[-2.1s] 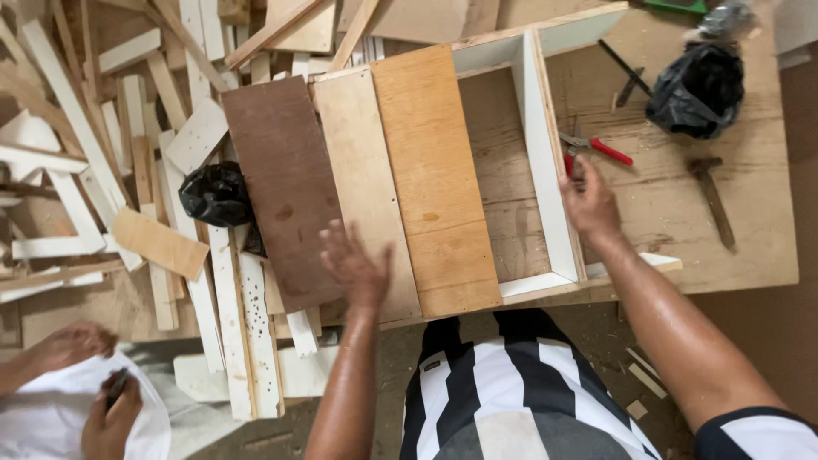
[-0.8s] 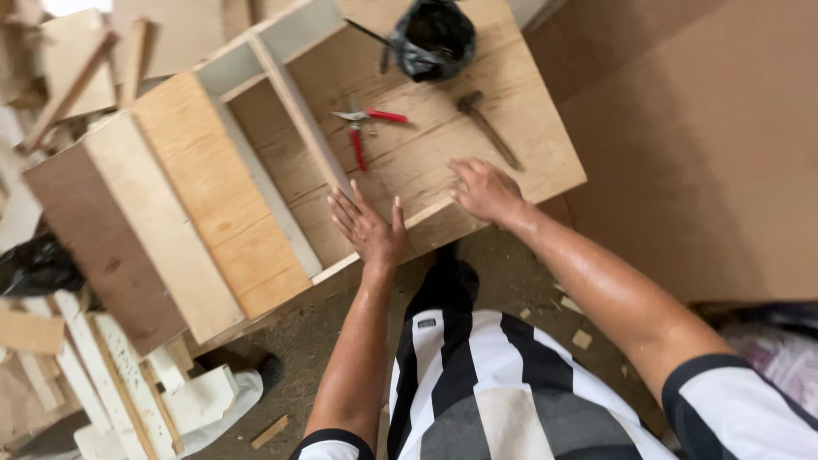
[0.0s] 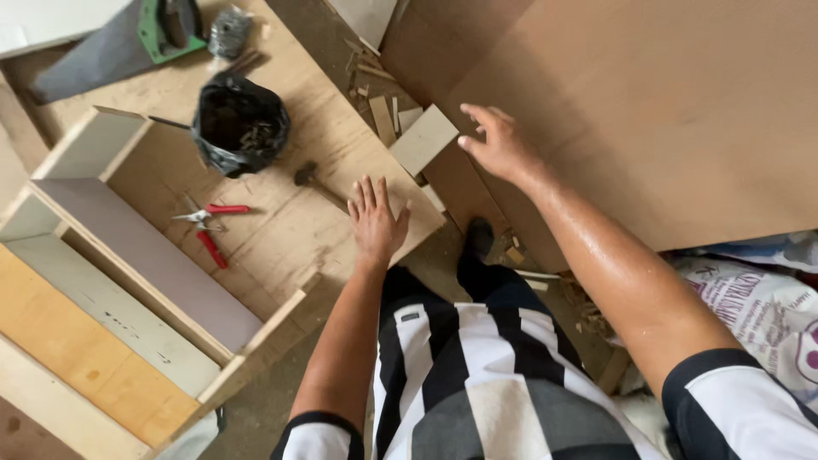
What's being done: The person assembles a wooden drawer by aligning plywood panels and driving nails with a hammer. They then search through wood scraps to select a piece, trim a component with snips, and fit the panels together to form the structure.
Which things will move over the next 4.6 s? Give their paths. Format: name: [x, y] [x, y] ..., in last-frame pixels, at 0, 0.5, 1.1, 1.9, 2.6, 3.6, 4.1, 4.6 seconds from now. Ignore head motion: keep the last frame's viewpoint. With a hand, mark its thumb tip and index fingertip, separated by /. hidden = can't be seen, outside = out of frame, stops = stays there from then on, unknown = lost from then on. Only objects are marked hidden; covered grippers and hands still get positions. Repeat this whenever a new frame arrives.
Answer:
left hand: [409, 207]/[377, 177] [426, 193]/[388, 173] [408, 171]/[385, 163] outside outside outside outside outside
right hand: [461, 141]/[464, 105] [479, 114]/[476, 83] [391, 32]/[379, 3] outside outside outside outside outside

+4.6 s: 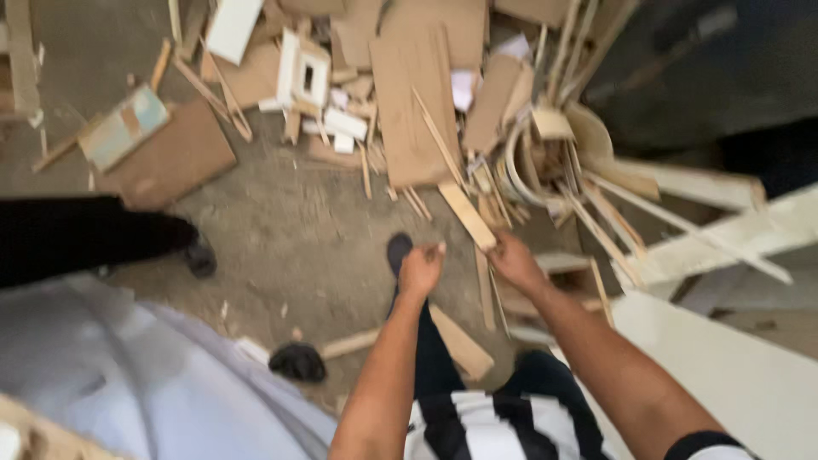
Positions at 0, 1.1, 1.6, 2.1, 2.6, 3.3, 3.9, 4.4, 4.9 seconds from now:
large tan fiberboard panel: [441, 13] [441, 13] [441, 13] [446, 20] [472, 13] [439, 14] [381, 35] outside [617, 88]
brown board with streaky stains: [415, 109] [423, 109] [391, 116] [388, 113] [372, 104] [355, 71] stops
left hand: [442, 241]/[437, 239] [388, 112]/[380, 111] [364, 112]/[362, 120] [359, 117]/[360, 127] [342, 114]/[345, 126] [386, 3]/[419, 20] [354, 95]/[367, 81] [347, 50]/[377, 59] [465, 110]/[498, 136]
right hand: [486, 245]/[495, 226] [456, 104]/[469, 96] [455, 73]/[461, 68] [479, 31]/[486, 37] [523, 32]/[525, 46] [501, 63]/[502, 61] [471, 93]/[496, 79] [553, 113]/[542, 145] [579, 380]/[596, 394]

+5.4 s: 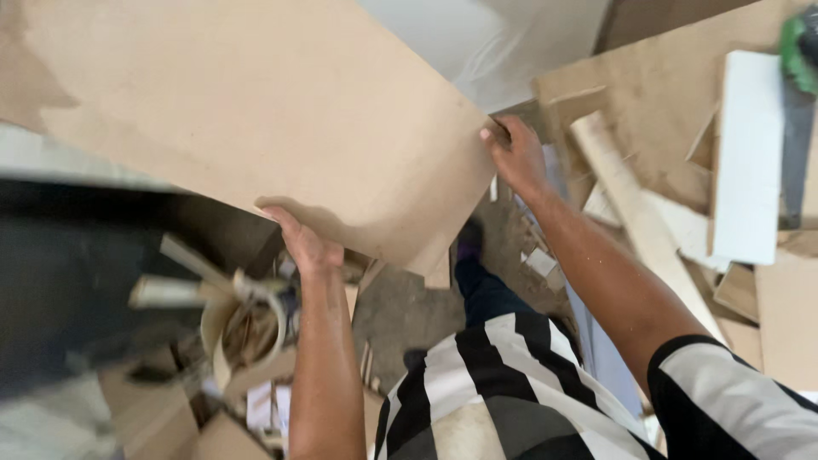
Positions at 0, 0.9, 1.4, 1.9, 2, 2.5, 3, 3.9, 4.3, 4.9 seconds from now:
large tan fiberboard panel: [256, 115] outside [775, 3] [817, 138] [810, 151] outside outside outside outside outside
left hand: [263, 213]/[286, 189] outside outside [779, 16]/[722, 28] [787, 25]/[731, 39] outside outside outside outside outside
right hand: [484, 137]/[496, 126] [724, 19]/[692, 43] [748, 101]/[730, 121] [780, 192]/[768, 189] [777, 201]/[761, 198] outside/[781, 158] outside outside outside outside

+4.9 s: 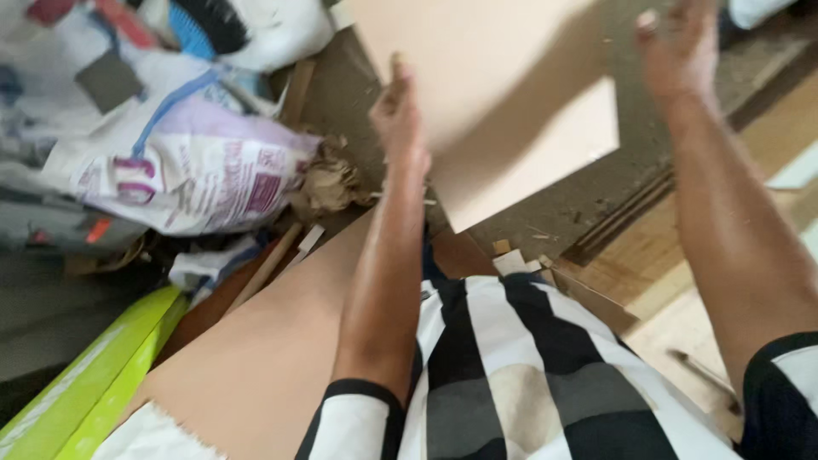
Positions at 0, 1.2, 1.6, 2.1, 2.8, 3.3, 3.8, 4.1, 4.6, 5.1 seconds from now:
large tan fiberboard panel: [498, 83] outside outside outside outside outside outside outside outside outside
left hand: [405, 71]/[410, 83] outside outside outside outside outside outside outside outside outside
right hand: [641, 29]/outside outside outside outside outside outside outside outside outside outside

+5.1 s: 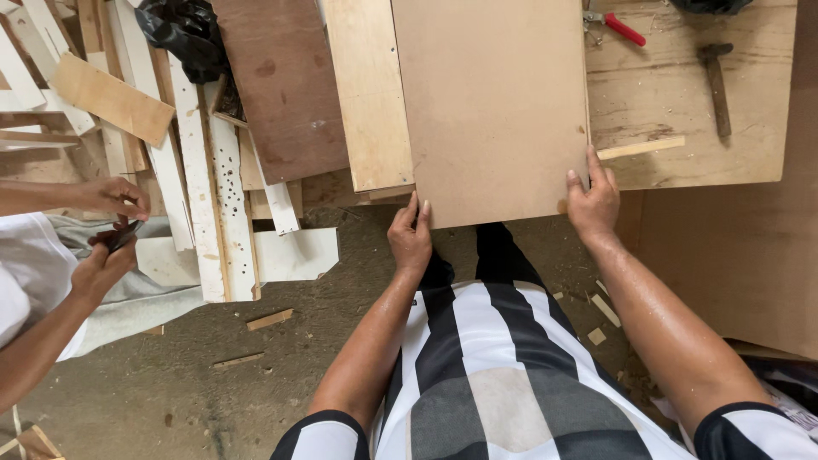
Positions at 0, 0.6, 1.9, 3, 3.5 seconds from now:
large tan fiberboard panel: [495, 89] [491, 85] outside outside outside
left hand: [429, 206]/[417, 191] [439, 205]/[411, 187] [586, 51]/[553, 31] outside outside
right hand: [571, 174]/[592, 146] [568, 178]/[588, 158] [713, 17]/[698, 38] [727, 4]/outside [567, 73]/[604, 19]

